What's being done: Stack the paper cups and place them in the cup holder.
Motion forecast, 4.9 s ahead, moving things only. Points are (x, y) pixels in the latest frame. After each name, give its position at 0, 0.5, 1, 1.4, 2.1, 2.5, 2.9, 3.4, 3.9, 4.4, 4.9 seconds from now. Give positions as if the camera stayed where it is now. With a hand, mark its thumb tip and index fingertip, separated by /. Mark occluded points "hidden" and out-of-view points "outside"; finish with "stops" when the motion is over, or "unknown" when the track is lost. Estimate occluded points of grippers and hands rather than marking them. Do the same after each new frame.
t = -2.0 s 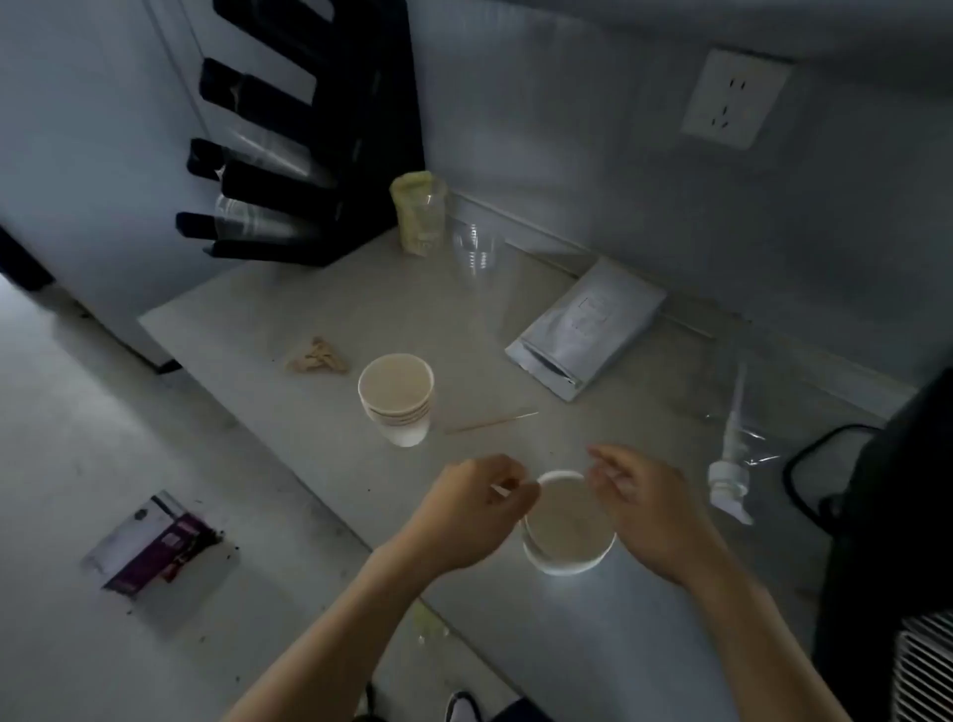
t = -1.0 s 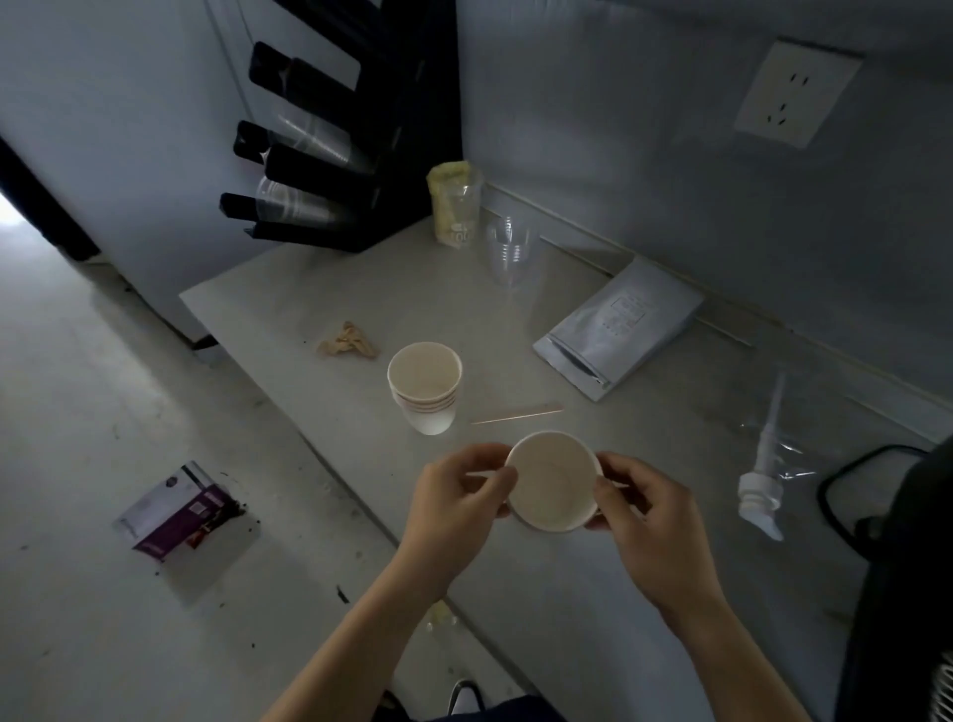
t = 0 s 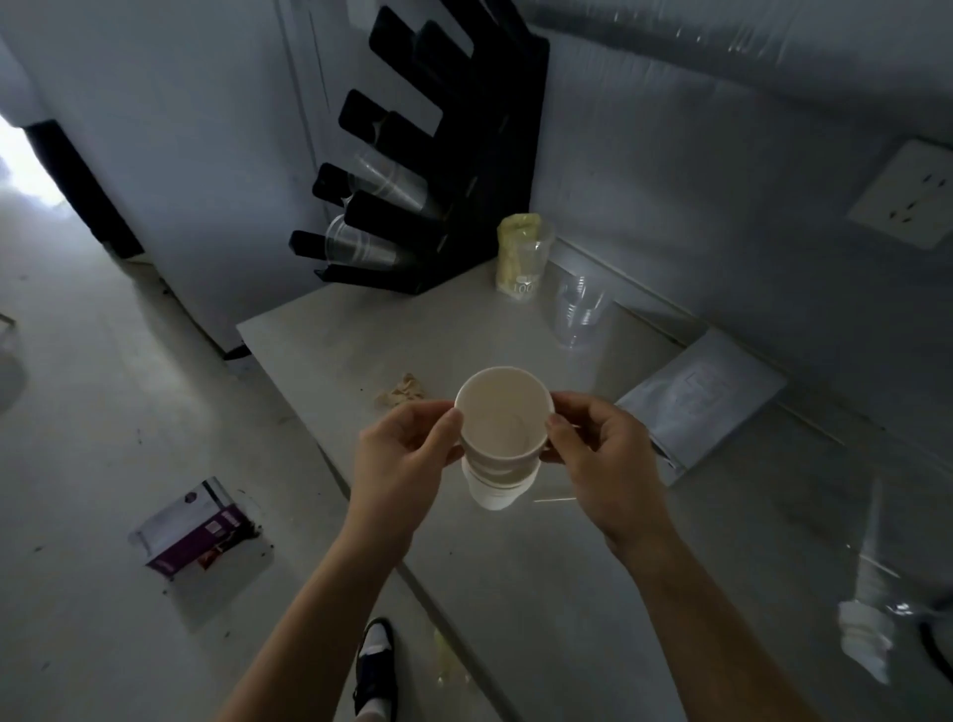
white paper cup: (503, 417) (501, 432) (504, 435) (503, 444) (507, 412) (480, 341) (395, 169) (329, 14) (374, 65) (400, 89) (398, 93)
stack of white paper cups: (499, 482) (499, 482) (499, 482) (501, 487) (507, 422) (479, 347) (399, 180) (348, 37) (394, 90) (426, 121) (430, 121)
left hand: (454, 416)/(462, 410) (468, 426)/(467, 428) (473, 427)/(472, 438) (472, 443)/(474, 450) (485, 435)/(464, 407) (438, 358)/(435, 327) (347, 161)/(364, 154) outside/(308, 6) (342, 52)/(347, 38) (368, 84)/(367, 78) (388, 121)/(389, 125)
right hand: (554, 416)/(544, 399) (543, 432)/(537, 419) (544, 436)/(535, 440) (544, 449)/(531, 450) (553, 429)/(559, 393) (524, 356)/(531, 320) (427, 182)/(438, 147) (371, 28)/(359, 3) (404, 71)/(398, 64) (424, 89)/(416, 90) (420, 129)/(436, 94)

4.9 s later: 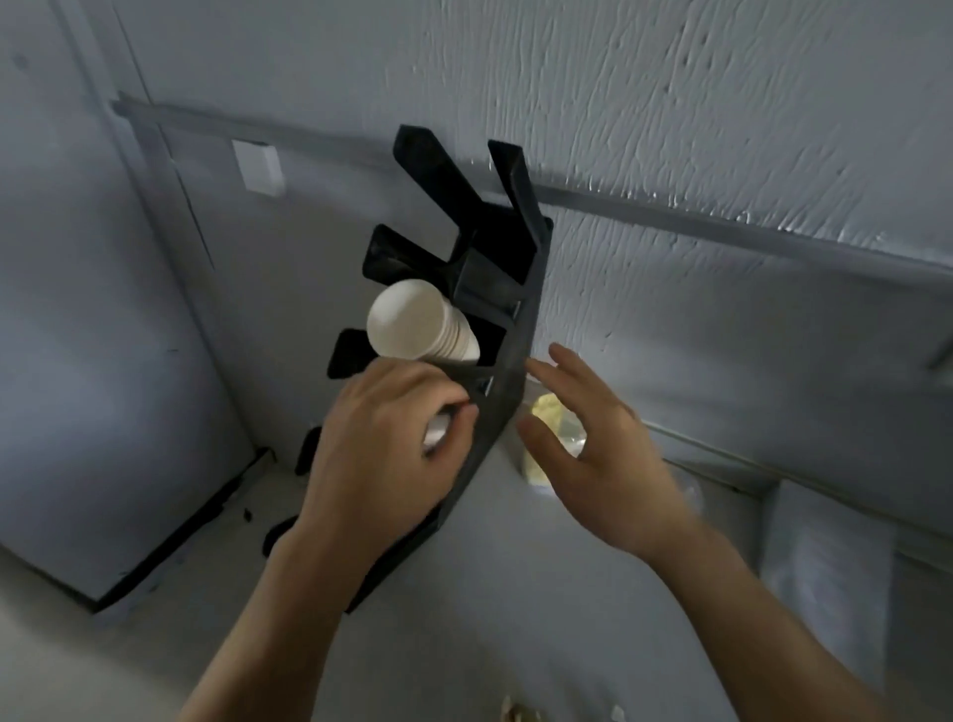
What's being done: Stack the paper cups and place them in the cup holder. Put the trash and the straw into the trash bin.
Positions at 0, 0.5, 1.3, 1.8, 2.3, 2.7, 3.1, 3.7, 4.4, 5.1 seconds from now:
crumpled brown paper scrap: (520, 712) (520, 712) outside outside outside outside outside outside outside (532, 562)
silver foil scrap: (616, 713) (616, 713) outside outside outside hidden hidden hidden (697, 672) (623, 538)
thin tan straw: outside outside outside outside outside outside outside outside (701, 629) (632, 480)
left hand: (464, 410)/(456, 407) (532, 615)/(527, 582) outside outside outside outside outside outside outside (533, 555)/(547, 547)
right hand: (522, 418)/(523, 356) (611, 622)/(615, 547) outside outside outside outside outside outside (709, 696)/(667, 653) (622, 541)/(608, 528)

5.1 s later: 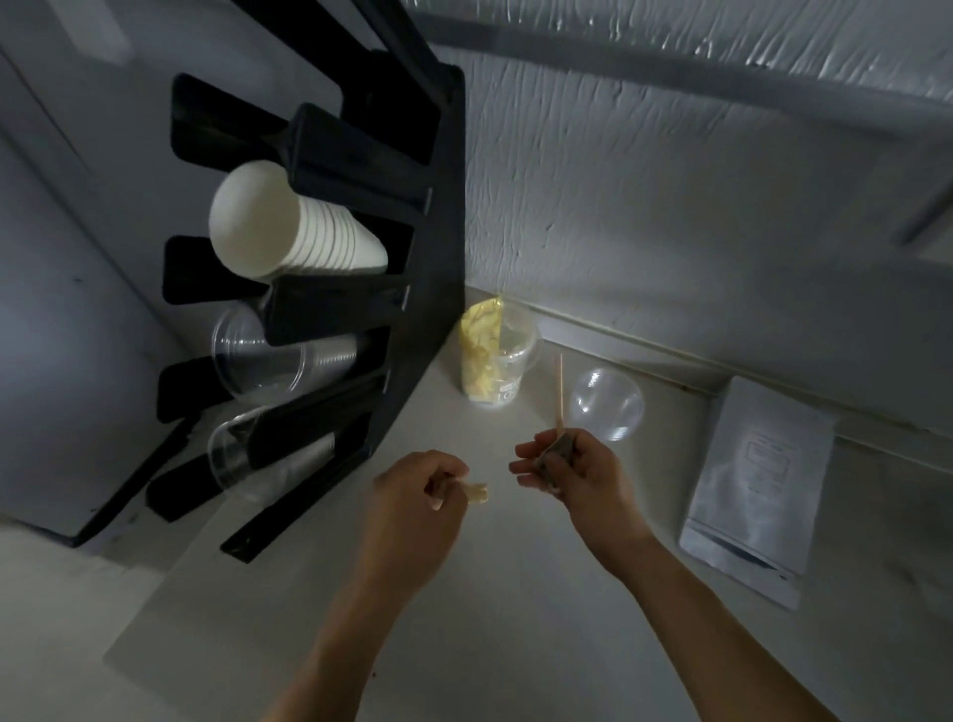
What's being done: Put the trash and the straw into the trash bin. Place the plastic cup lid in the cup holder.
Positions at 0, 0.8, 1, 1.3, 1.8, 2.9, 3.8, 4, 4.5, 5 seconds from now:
crumpled brown paper scrap: (459, 487) (478, 315) (482, 312) (480, 318) (485, 330) hidden hidden hidden hidden hidden
silver foil scrap: (554, 456) (513, 308) (510, 306) (507, 313) (507, 333) hidden hidden hidden hidden hidden
thin tan straw: (560, 396) (541, 262) (525, 271) (504, 322) (504, 322) (504, 322) (504, 322) (504, 322) (504, 322) hidden
clear plastic cup lid: (606, 405) (606, 405) (606, 405) (606, 405) (606, 405) (606, 405) (606, 413) (610, 418) (550, 447) (422, 535)
left hand: (453, 483)/(468, 474) (486, 321)/(486, 294) (491, 317)/(493, 292) (490, 326)/(492, 297) (491, 339)/(492, 319) (581, 375)/(587, 354) (572, 398)/(579, 412) (574, 403)/(572, 424) (502, 440)/(526, 421) (365, 535)/(384, 526)
right hand: (552, 459)/(538, 447) (508, 309)/(507, 293) (508, 305)/(504, 292) (512, 304)/(508, 291) (521, 321)/(512, 308) (643, 381)/(647, 358) (647, 412)/(635, 418) (653, 419)/(639, 428) (595, 442)/(579, 443) (470, 514)/(461, 524)

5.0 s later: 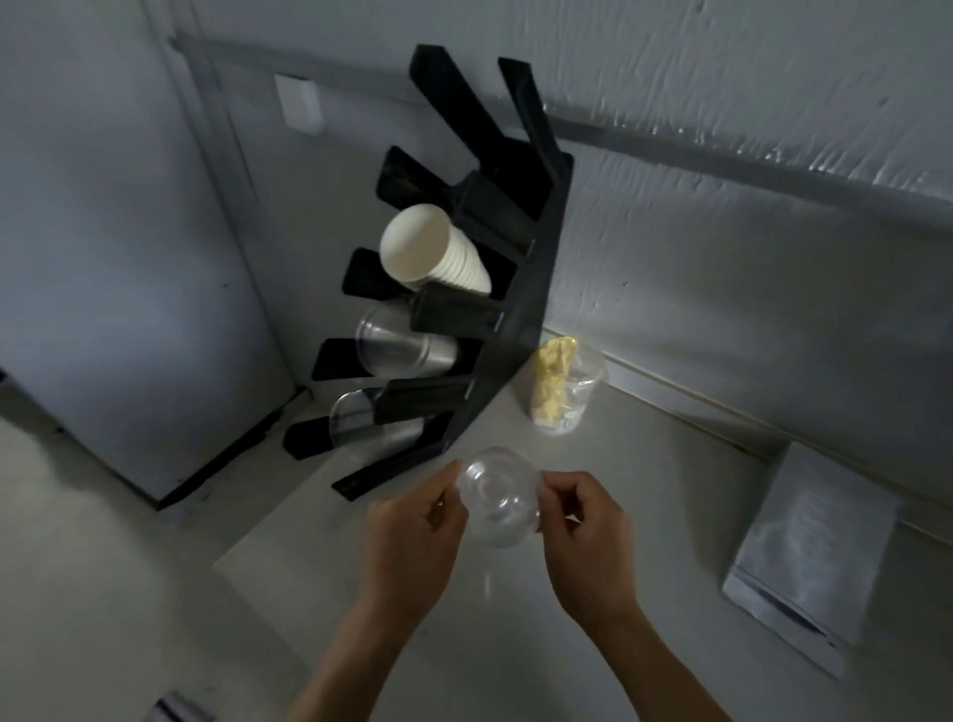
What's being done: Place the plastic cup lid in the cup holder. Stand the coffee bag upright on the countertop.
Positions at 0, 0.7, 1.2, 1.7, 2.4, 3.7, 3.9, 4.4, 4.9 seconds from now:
clear plastic cup lid: (499, 496) (322, 491) (322, 455) (332, 441) (348, 425) (341, 423) (341, 423) hidden hidden
left hand: (453, 489)/(469, 484) (273, 490)/(279, 456) (277, 462)/(295, 437) (288, 444)/(304, 414) (310, 421)/(325, 408) (494, 521)/(487, 473) (565, 547)/(551, 490) (753, 657)/(721, 587) (825, 675)/(772, 605)
right hand: (540, 487)/(533, 489) (379, 475)/(371, 473) (368, 448)/(365, 448) (373, 448)/(388, 433) (375, 446)/(391, 438) (506, 519)/(524, 474) (573, 556)/(589, 511) (780, 669)/(776, 613) (838, 679)/(843, 627)

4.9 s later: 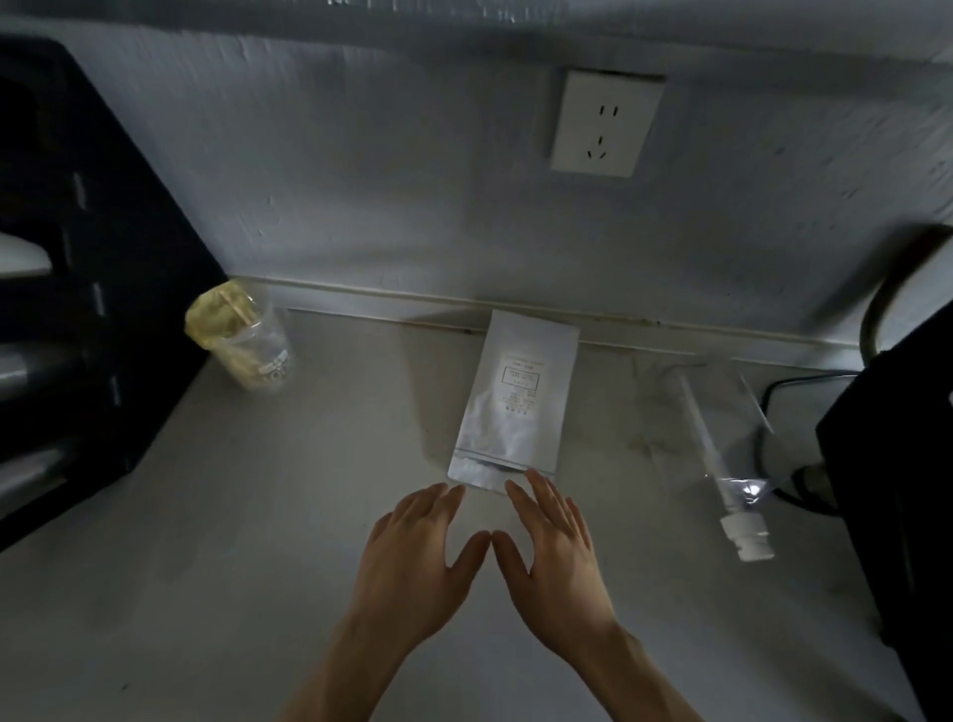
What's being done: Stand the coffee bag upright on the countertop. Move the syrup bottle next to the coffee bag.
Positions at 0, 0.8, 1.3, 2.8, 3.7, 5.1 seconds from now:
white coffee bag with black label: (517, 399) (517, 399) (561, 403) (595, 314) (600, 304) (600, 304)
left hand: (486, 527)/(461, 480) (516, 488)/(474, 430) (552, 481)/(521, 409) (559, 262)/(565, 258) (584, 373)/(586, 348) (719, 512)/(674, 451)
right hand: (496, 525)/(508, 474) (514, 490)/(549, 443) (581, 484)/(617, 433) (673, 268)/(666, 260) (653, 389)/(662, 354) (773, 485)/(766, 472)

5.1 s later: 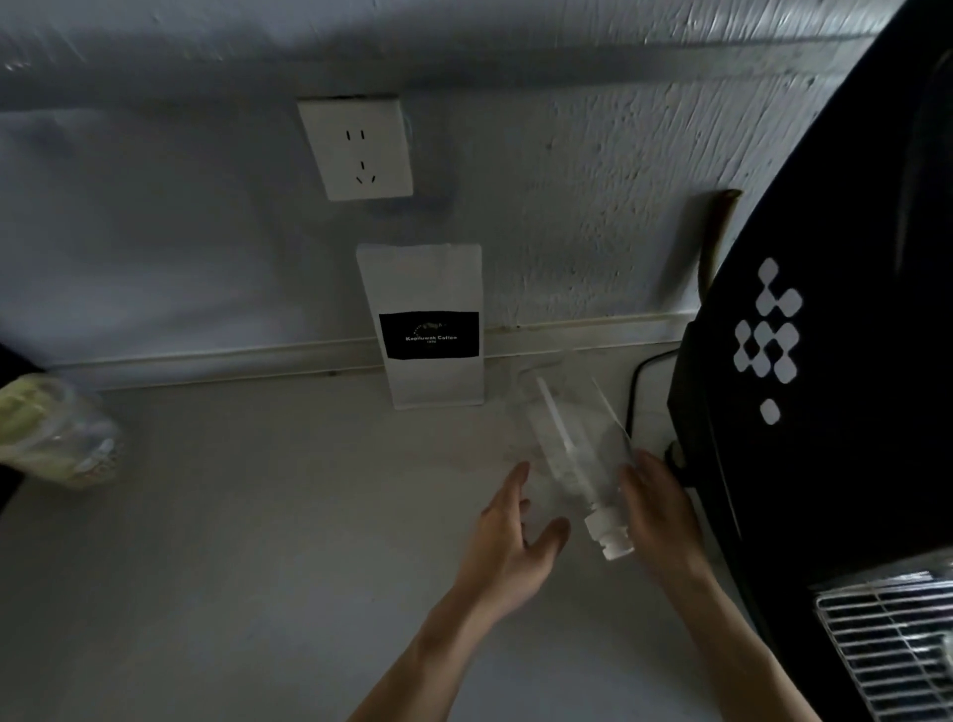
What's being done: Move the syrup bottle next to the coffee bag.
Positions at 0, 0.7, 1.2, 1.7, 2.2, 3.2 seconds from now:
clear syrup bottle with white pump: (573, 442) (568, 445) (564, 429) (573, 391) (566, 355) (554, 350)
left hand: (566, 517)/(527, 459) (543, 496)/(519, 439) (524, 454)/(502, 403) (529, 411)/(511, 375) (534, 365)/(512, 332) (527, 334)/(504, 312)
right hand: (622, 474)/(621, 459) (620, 468)/(614, 447) (609, 446)/(621, 395) (597, 414)/(632, 357) (592, 369)/(613, 330) (581, 330)/(597, 306)

